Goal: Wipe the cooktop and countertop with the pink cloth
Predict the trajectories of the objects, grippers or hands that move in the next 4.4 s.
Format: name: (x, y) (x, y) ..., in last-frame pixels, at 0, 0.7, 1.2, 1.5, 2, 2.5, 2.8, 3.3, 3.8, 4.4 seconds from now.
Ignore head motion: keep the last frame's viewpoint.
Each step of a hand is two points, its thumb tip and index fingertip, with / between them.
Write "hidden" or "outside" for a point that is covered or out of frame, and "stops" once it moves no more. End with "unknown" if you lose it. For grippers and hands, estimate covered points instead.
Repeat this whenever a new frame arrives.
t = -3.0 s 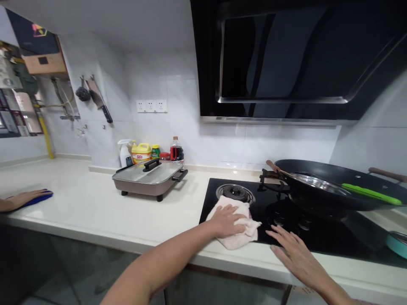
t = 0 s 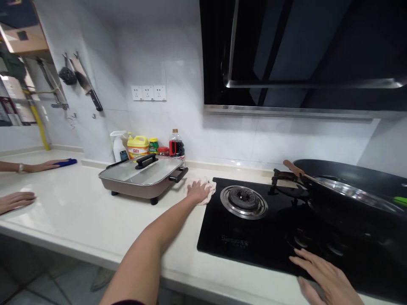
pink cloth: (200, 190) (182, 258) (97, 240) (98, 245) (205, 275) (189, 263) (151, 252) (180, 264) (230, 280) (245, 248)
left hand: (211, 187)/(209, 184) (193, 255)/(195, 234) (112, 227)/(112, 217) (107, 238)/(105, 228) (220, 292)/(212, 267) (181, 287)/(189, 268) (152, 267)/(158, 253) (185, 277)/(189, 256) (226, 278)/(232, 258) (264, 256)/(259, 238)
right hand: (299, 281)/(290, 261) (294, 273)/(289, 249) (293, 272)/(288, 248) (295, 274)/(289, 249) (295, 271)/(289, 248) (300, 270)/(292, 254) outside/(308, 284) outside/(310, 286) stops

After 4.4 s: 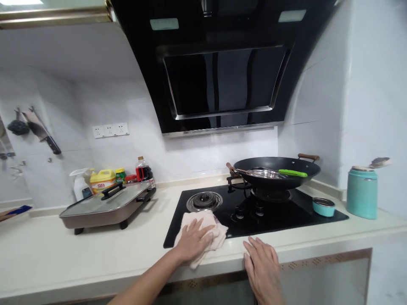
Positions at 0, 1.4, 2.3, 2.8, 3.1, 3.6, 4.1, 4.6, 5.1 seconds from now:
pink cloth: (202, 236) (238, 195) (200, 232) (183, 217) (184, 206) (184, 208) (204, 231) (215, 253) (171, 262)
left hand: (212, 234)/(213, 226) (247, 196)/(245, 193) (208, 230)/(209, 222) (188, 211)/(188, 207) (191, 203)/(189, 199) (192, 205)/(189, 201) (217, 232)/(213, 221) (214, 247)/(212, 224) (147, 240)/(148, 239)
right hand: (247, 255)/(243, 244) (250, 255)/(245, 245) (252, 260)/(247, 248) (254, 264)/(248, 252) (254, 264)/(250, 254) (253, 262)/(249, 252) (252, 261)/(248, 252) (228, 240)/(226, 231) (147, 276)/(156, 250)

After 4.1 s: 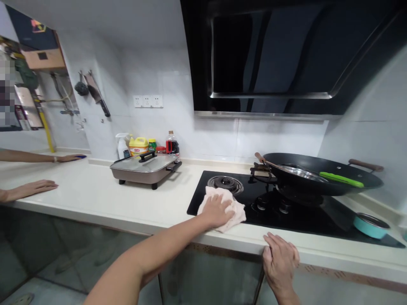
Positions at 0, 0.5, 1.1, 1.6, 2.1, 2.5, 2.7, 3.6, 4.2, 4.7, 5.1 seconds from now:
pink cloth: (223, 208) (232, 230) (191, 224) (229, 211) (273, 234) (305, 231) (309, 221) (294, 207) (253, 188) (244, 194) (250, 213)
left hand: (235, 213)/(232, 202) (233, 225)/(232, 204) (172, 201)/(173, 201) (173, 203)/(173, 204) (172, 204)/(173, 203) stops
right hand: (267, 247)/(264, 238) (247, 223)/(245, 214) (173, 228)/(180, 212) (220, 206)/(225, 201) (270, 226)/(272, 220) (300, 219)/(302, 216) (298, 207)/(299, 205) (279, 197)/(276, 199) (245, 187)/(247, 185) (231, 194)/(237, 190) (239, 213)/(240, 211)

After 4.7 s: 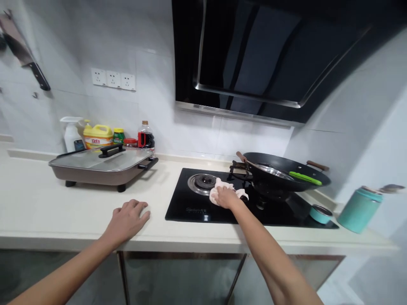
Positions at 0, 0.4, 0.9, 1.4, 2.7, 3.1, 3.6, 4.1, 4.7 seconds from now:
pink cloth: (225, 194) (232, 214) (252, 220) (260, 220) (257, 225) (257, 226) (239, 238) (220, 207) (220, 205)
right hand: (213, 195)/(218, 189) (222, 214)/(222, 212) (245, 220)/(247, 215) (249, 211)/(252, 212) (244, 201)/(244, 197) (248, 204)/(246, 205) (223, 216)/(218, 211) (217, 187)/(214, 185) (221, 222)/(215, 204)

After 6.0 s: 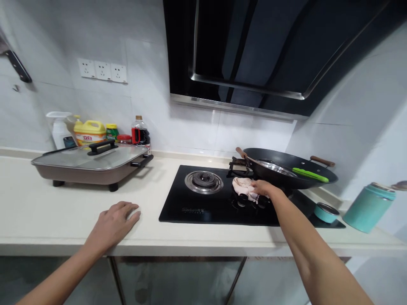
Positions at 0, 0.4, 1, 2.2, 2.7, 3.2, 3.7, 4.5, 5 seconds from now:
pink cloth: (247, 189) (250, 188) (255, 188) (276, 220) (236, 232) (223, 204) (163, 228) (238, 249) (262, 232)
right hand: (252, 195)/(251, 192) (256, 193)/(250, 184) (260, 193)/(256, 188) (274, 220)/(277, 214) (236, 234)/(234, 224) (218, 197)/(218, 185) (147, 230)/(153, 214) (235, 234)/(234, 226) (250, 219)/(253, 209)

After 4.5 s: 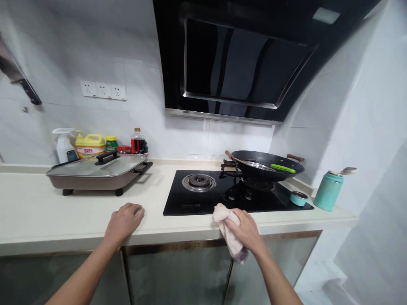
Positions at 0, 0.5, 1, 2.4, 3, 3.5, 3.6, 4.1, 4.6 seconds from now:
pink cloth: (230, 231) (249, 218) (169, 227) (234, 222) (211, 195) (215, 191) (216, 190) (214, 207) (249, 212)
right hand: (227, 220)/(226, 215) (239, 209)/(242, 202) (156, 237)/(160, 221) (225, 215)/(231, 215) (200, 195)/(202, 189) (205, 185)/(212, 182) (206, 184)/(213, 182) (206, 210)/(208, 202) (245, 212)/(244, 203)

